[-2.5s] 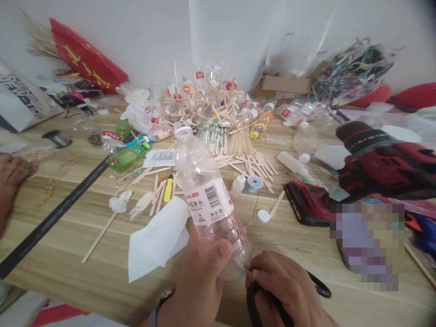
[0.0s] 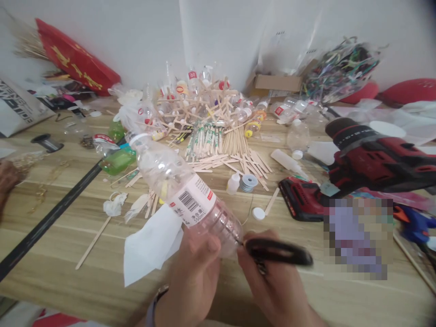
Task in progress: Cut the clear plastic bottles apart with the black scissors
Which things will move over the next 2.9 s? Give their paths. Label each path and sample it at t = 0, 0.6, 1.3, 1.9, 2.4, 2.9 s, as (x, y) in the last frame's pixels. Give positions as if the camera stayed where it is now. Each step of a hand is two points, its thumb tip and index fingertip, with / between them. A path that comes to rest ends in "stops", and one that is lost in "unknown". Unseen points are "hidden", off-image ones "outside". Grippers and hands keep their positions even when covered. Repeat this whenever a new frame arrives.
clear plastic bottle with red and white label: (191, 200) (192, 199) (194, 197) (202, 195) (198, 198) (195, 202)
black scissors: (269, 252) (256, 250) (269, 283) (264, 251) (272, 270) (264, 283)
left hand: (218, 231)/(218, 205) (226, 249)/(223, 210) (228, 239)/(219, 208) (230, 236)/(225, 210) (226, 233)/(220, 211) (209, 219)/(214, 208)
right hand: (239, 249)/(242, 253) (237, 252)/(239, 255) (245, 258)/(241, 260) (238, 255)/(242, 259) (243, 252)/(243, 254) (242, 261)/(240, 262)

